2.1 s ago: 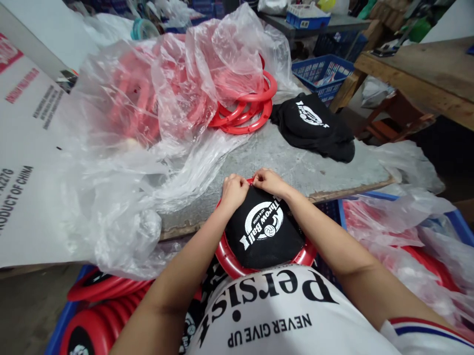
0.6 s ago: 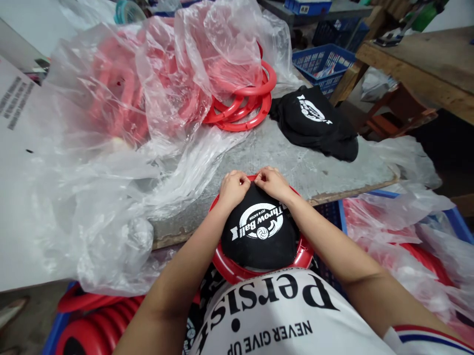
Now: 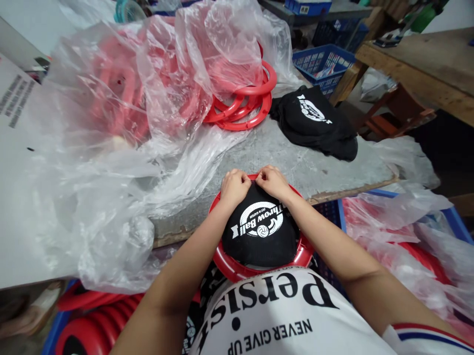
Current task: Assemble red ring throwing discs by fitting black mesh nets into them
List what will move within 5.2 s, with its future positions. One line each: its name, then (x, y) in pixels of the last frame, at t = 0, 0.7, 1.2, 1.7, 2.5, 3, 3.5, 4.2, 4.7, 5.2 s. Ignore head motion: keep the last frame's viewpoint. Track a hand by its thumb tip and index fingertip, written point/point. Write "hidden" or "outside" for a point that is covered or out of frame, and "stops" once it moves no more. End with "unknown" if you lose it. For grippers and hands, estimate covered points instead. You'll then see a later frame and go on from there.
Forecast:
left hand: (245, 179)/(248, 182) (246, 178)/(249, 177) (248, 179)/(252, 178) (257, 179)/(259, 181) (256, 178)/(257, 180) (256, 176)/(257, 179) (248, 184)/(251, 184) (254, 192)/(254, 192) (255, 184)/(254, 186) (251, 181)/(252, 185)
right hand: (259, 177)/(258, 181) (259, 181)/(256, 180) (273, 182)/(272, 181) (266, 182)/(265, 183) (267, 179)/(266, 182) (267, 178)/(264, 180) (276, 181)/(273, 182) (279, 183)/(276, 185) (279, 183)/(276, 185) (267, 178)/(264, 177)

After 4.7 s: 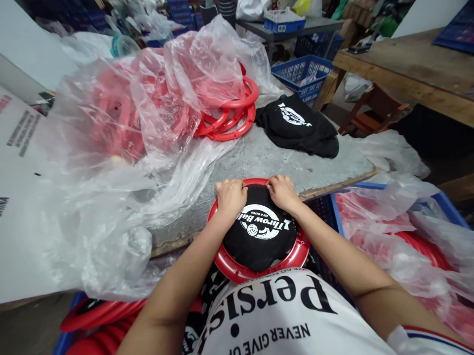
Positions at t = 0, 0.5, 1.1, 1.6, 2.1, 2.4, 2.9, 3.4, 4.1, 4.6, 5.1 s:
left hand: (245, 188)/(245, 190) (242, 185)/(243, 189) (240, 185)/(242, 189) (238, 185)/(241, 189) (242, 192)/(240, 195) (238, 191)/(240, 194) (237, 190)/(239, 193) (236, 189)/(238, 193) (242, 191)/(241, 191) (242, 189)/(244, 190) (239, 187)/(241, 189)
right hand: (268, 184)/(266, 187) (257, 182)/(254, 181) (251, 183)/(252, 186) (252, 182)/(253, 186) (252, 183)/(253, 183) (255, 184)/(255, 186) (246, 188)/(248, 190) (248, 186)/(248, 189) (259, 182)/(259, 184) (250, 186)/(250, 188) (249, 185)/(250, 187)

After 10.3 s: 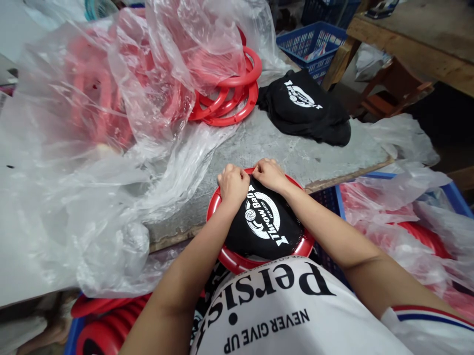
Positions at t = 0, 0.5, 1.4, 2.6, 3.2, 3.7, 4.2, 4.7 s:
right hand: (256, 170)/(255, 174) (258, 170)/(252, 171) (264, 175)/(261, 172) (258, 174)/(258, 177) (259, 174)/(256, 174) (270, 175)/(269, 173) stops

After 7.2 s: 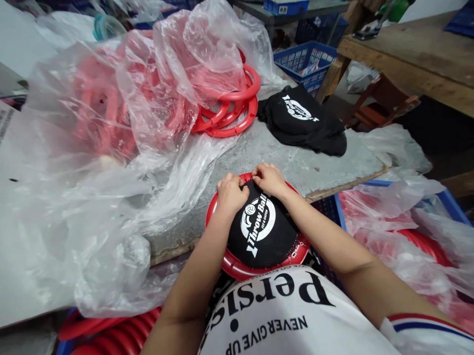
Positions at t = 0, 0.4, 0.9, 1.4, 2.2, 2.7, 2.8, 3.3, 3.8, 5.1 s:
red ring disc with black mesh net: (258, 226) (258, 226) (258, 225) (259, 225) (259, 228) (258, 228) (257, 228) (258, 229) (258, 229) (273, 227)
left hand: (243, 186)/(244, 188) (238, 182)/(241, 185) (235, 181)/(238, 184) (235, 179)/(238, 183) (250, 186)/(250, 185) (250, 192)/(251, 188) (251, 194)/(250, 190) (249, 187)/(248, 188) (247, 182)/(248, 186) (251, 181)/(251, 182)
right hand: (256, 177)/(254, 176) (246, 179)/(243, 180) (245, 178)/(247, 182) (245, 177)/(247, 179) (266, 180)/(267, 180) (265, 181)/(266, 181) (265, 181)/(266, 181) (266, 182)/(266, 181) (257, 181)/(257, 183) (260, 180)/(263, 184)

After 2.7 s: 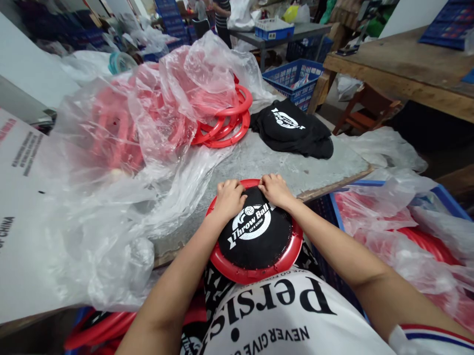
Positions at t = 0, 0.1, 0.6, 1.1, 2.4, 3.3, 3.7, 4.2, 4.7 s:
red ring disc with black mesh net: (254, 230) (254, 230) (254, 230) (254, 230) (268, 228) (269, 223) (256, 228) stops
left hand: (246, 196)/(246, 193) (247, 197)/(246, 195) (245, 191)/(243, 192) (242, 187)/(243, 190) (246, 185)/(246, 187) (246, 187)/(247, 187) (239, 182)/(244, 183) (233, 192)/(236, 192) (229, 190)/(238, 191)
right hand: (259, 185)/(260, 185) (259, 185)/(260, 185) (259, 186)/(260, 185) (252, 186)/(252, 188) (254, 185)/(258, 188) (253, 185)/(258, 187) (254, 179)/(254, 183) (249, 184)/(246, 183) (246, 185)/(244, 189)

